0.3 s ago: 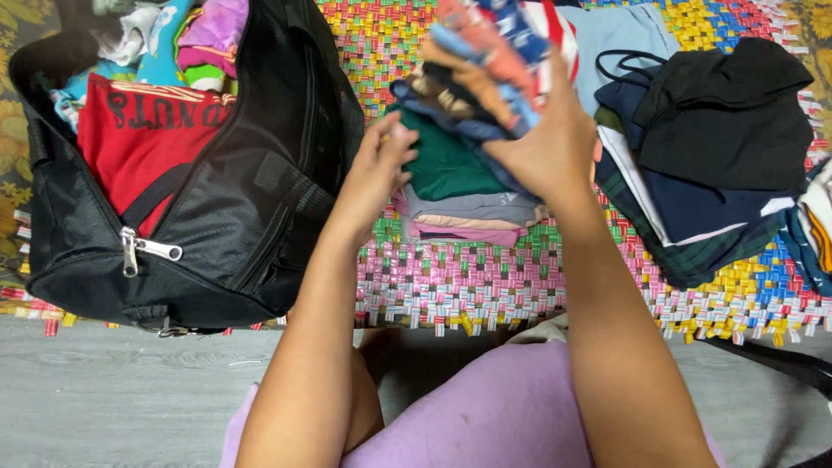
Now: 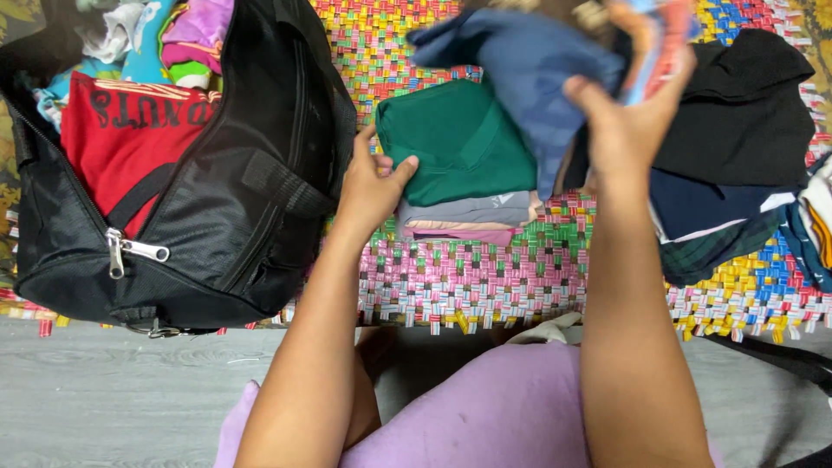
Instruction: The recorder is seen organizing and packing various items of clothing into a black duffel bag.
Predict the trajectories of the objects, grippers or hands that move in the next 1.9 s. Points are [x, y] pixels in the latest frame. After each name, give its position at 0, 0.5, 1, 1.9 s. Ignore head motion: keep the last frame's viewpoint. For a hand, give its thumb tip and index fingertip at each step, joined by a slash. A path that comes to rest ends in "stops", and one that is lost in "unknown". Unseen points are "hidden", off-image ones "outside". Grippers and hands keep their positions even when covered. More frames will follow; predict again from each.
stack of folded clothes with blue printed shirt: [566, 72] [659, 81] [660, 79] [664, 85]
folded green shirt: [456, 143] [459, 133] [457, 130] [458, 118]
left hand: [416, 163]/[373, 124] [417, 168]/[389, 133] [408, 175]/[370, 134] [376, 121]/[377, 125]
right hand: [564, 91]/[651, 30] [717, 54]/[783, 17] [718, 53]/[749, 26] [735, 54]/[721, 36]

